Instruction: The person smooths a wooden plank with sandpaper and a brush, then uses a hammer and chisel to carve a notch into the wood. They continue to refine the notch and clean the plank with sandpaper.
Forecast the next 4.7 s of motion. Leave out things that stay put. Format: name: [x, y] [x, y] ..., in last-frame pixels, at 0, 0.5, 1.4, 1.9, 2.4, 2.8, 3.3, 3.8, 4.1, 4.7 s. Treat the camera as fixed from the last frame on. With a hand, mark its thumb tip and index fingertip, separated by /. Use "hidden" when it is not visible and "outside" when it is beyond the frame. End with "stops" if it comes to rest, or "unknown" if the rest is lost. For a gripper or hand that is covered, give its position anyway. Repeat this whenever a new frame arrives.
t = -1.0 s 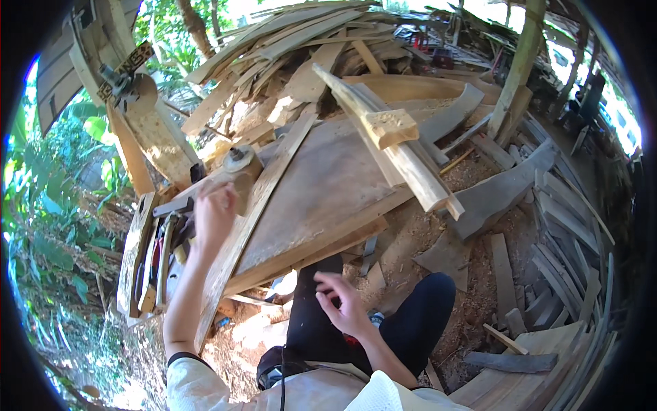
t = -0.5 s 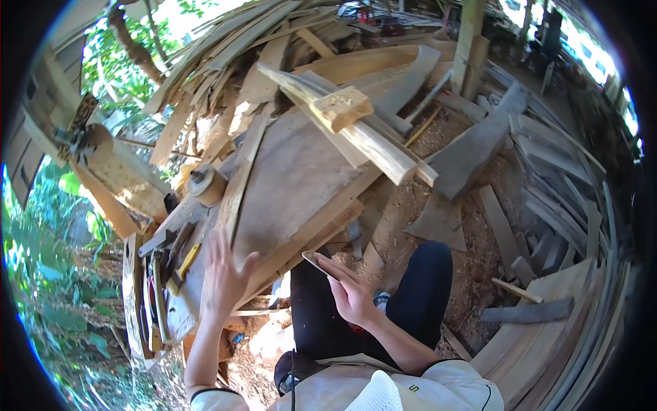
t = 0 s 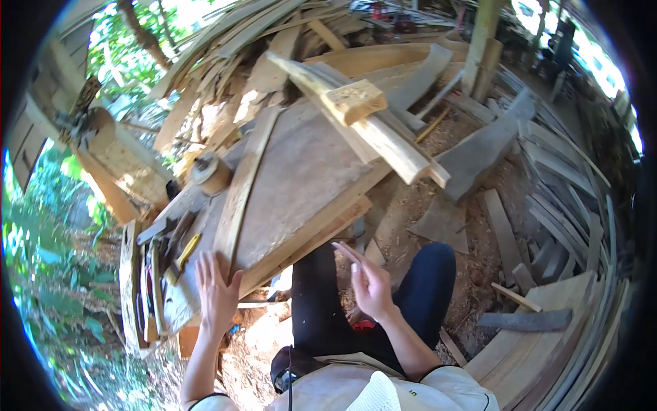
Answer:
long narrow wooden plank: [232, 216] [230, 255] [235, 254] [236, 254] [232, 261] [233, 261] [230, 266] [197, 273] [198, 265] [199, 257]
round sandpaper disc: [348, 254] [288, 245] [254, 233] [289, 177] [274, 206] [236, 278] [240, 265] [211, 236] [210, 232] [246, 188]
left hand: [242, 275]/[212, 252] [226, 311]/[227, 280] [197, 338]/[209, 330] [193, 332]/[203, 321] [191, 339]/[198, 329] [193, 340]/[201, 330] [174, 353]/[179, 336] [122, 395]/[117, 363] outside/[114, 393] outside/[113, 397]
right hand: [357, 266]/[350, 247] [293, 259]/[277, 241] [260, 238]/[252, 231] [280, 194]/[277, 185] [277, 203]/[275, 193] [240, 280]/[233, 274] [238, 276]/[231, 261] [219, 258]/[204, 241] [220, 229]/[224, 223] [248, 186]/[255, 194]

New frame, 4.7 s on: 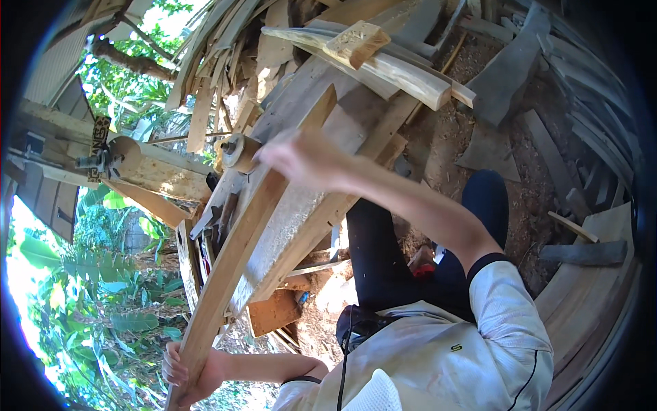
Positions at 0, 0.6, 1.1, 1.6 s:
left hand: [176, 404]/[179, 384] [173, 405]/[174, 383] [175, 409]/[166, 384] [174, 395]/[172, 372]
right hand: [273, 151]/[283, 157] [293, 107]/[300, 112] [294, 111]/[298, 118] [257, 177]/[252, 172]

